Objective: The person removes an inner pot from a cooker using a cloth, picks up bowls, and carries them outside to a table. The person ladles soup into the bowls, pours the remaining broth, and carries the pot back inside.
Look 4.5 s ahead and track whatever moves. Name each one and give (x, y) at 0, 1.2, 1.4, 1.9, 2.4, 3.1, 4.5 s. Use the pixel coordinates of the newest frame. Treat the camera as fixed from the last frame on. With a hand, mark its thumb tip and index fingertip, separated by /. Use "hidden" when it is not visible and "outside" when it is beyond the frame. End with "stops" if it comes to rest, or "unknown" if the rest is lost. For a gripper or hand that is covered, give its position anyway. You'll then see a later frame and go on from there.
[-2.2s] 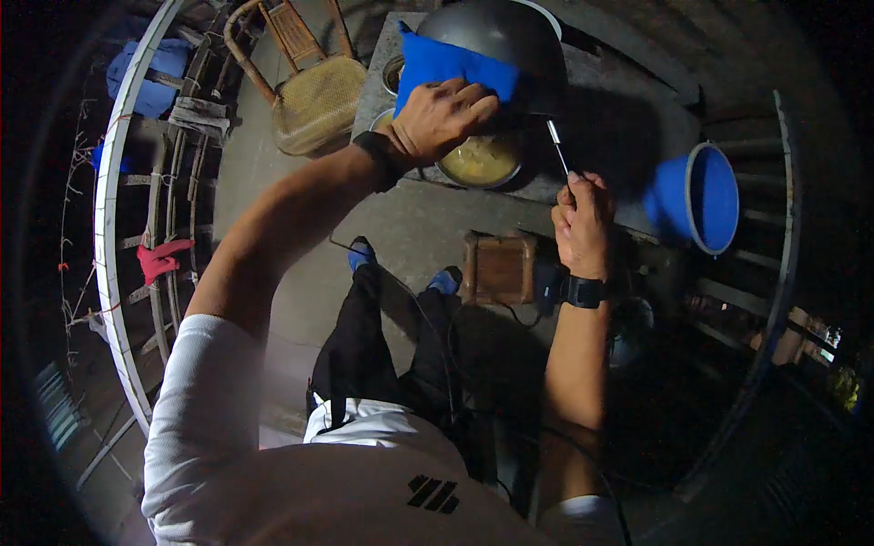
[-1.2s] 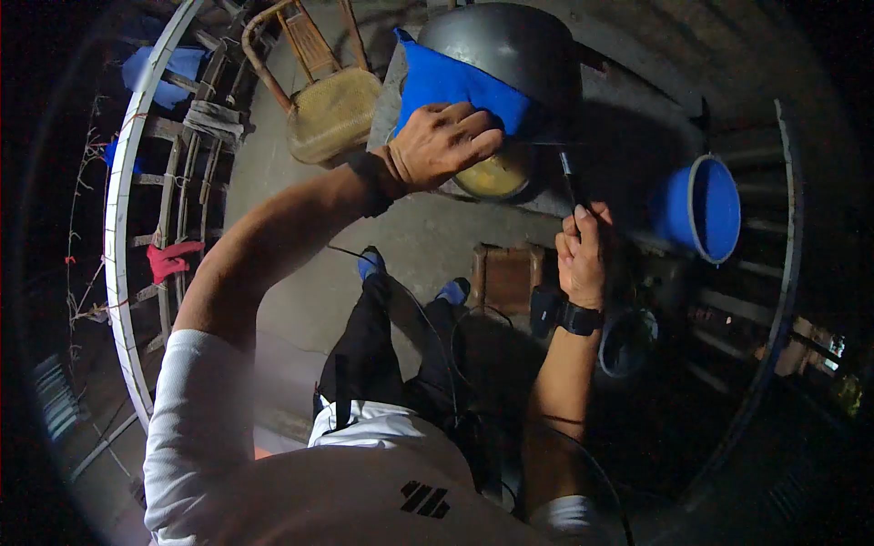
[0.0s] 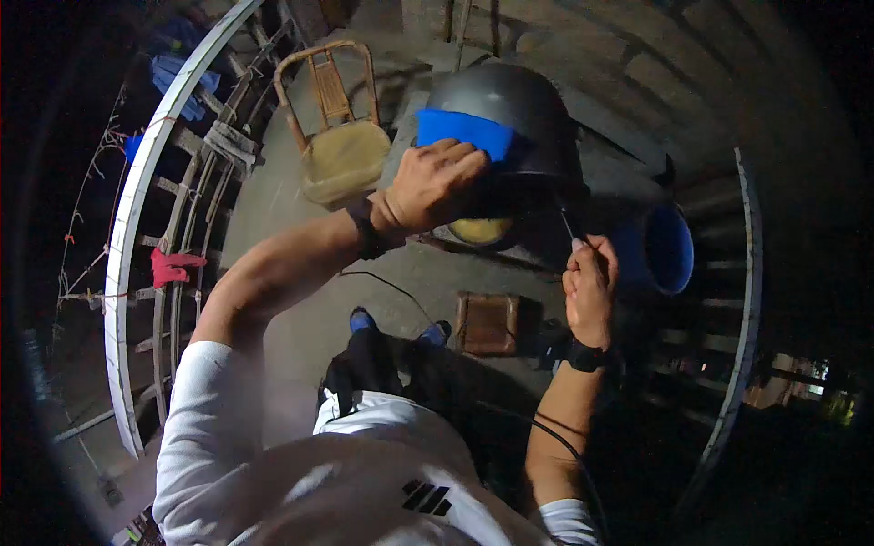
dark metal inner pot: (500, 134) (200, 299) (196, 300) (205, 291) (303, 229) (337, 216) (177, 460)
blue cloth: (463, 134) (201, 347) (195, 347) (198, 339) (275, 283) (313, 272) (200, 484)
metal ladle with black handle: (568, 225) (205, 280) (225, 285) (257, 295) (414, 215) (505, 195) (177, 435)
left hand: (476, 180)/(472, 170) (186, 326)/(176, 332) (181, 322)/(171, 329) (183, 303)/(168, 311) (264, 231)/(249, 238) (289, 235)/(275, 240) (196, 486)/(197, 492)
right hand: (579, 243)/(582, 248) (229, 259)/(210, 257) (252, 269)/(232, 268) (310, 288)/(282, 276) (504, 209)/(481, 194) (571, 236)/(572, 217) (169, 423)/(173, 410)

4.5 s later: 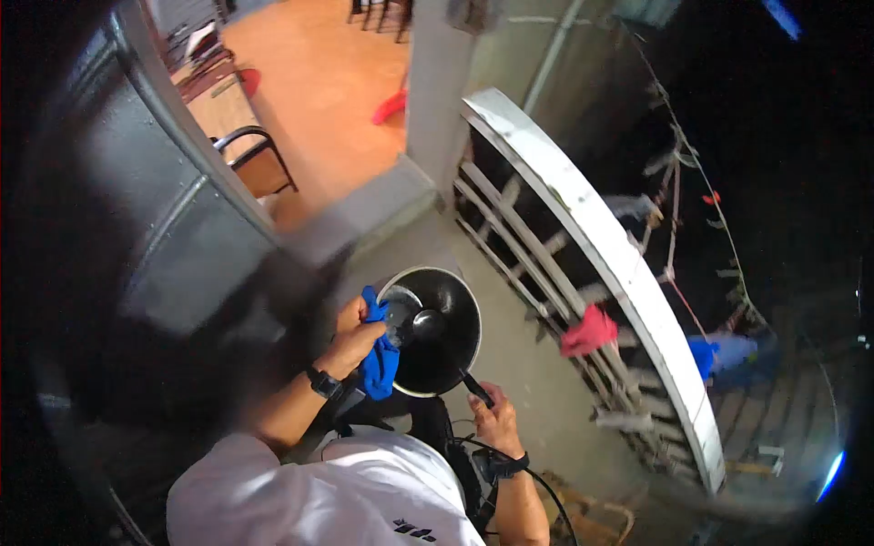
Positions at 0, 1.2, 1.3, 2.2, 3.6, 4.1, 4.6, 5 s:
dark metal inner pot: (427, 332) (307, 71) (299, 58) (237, 0) outside outside outside outside
blue cloth: (378, 352) (288, 93) (282, 73) (227, 6) outside outside outside outside
metal ladle with black handle: (455, 362) (339, 63) (328, 49) outside outside outside outside outside
left hand: (379, 324)/(370, 321) (277, 89)/(271, 88) (272, 72)/(266, 71) (219, 10)/(213, 10) outside outside outside outside
right hand: (474, 397)/(482, 388) (399, 96)/(405, 96) (384, 77)/(390, 79) outside/(325, 2) outside outside outside outside

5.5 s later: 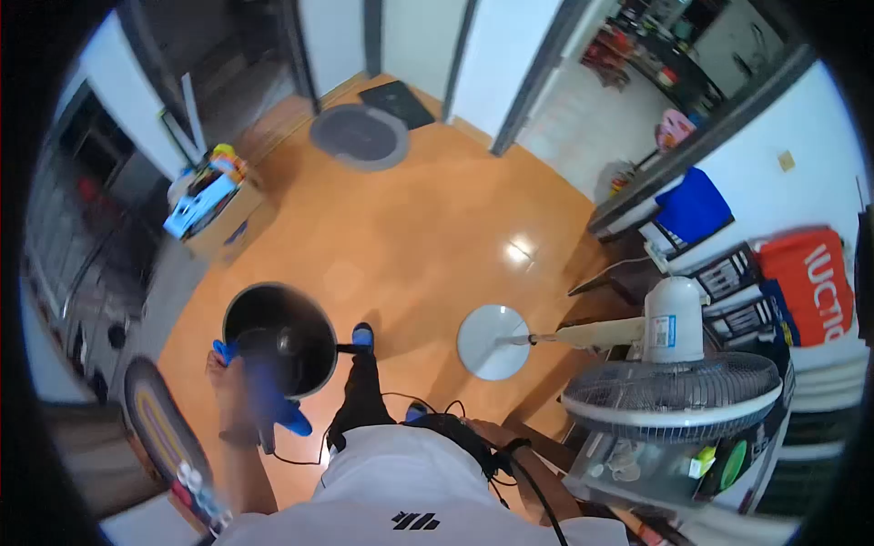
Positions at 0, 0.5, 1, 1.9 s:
dark metal inner pot: (280, 341) (399, 137) (528, 91) (626, 72)
blue cloth: (269, 397) (362, 152) (502, 91) (612, 65)
metal ladle with black handle: (322, 347) (422, 159) (548, 110) (634, 83)
left hand: (237, 358)/(224, 363) (362, 135)/(356, 126) (499, 82)/(495, 72) (613, 62)/(610, 57)
right hand: (467, 419)/(466, 424) (467, 331)/(469, 333) (543, 219)/(538, 241) (622, 131)/(617, 147)

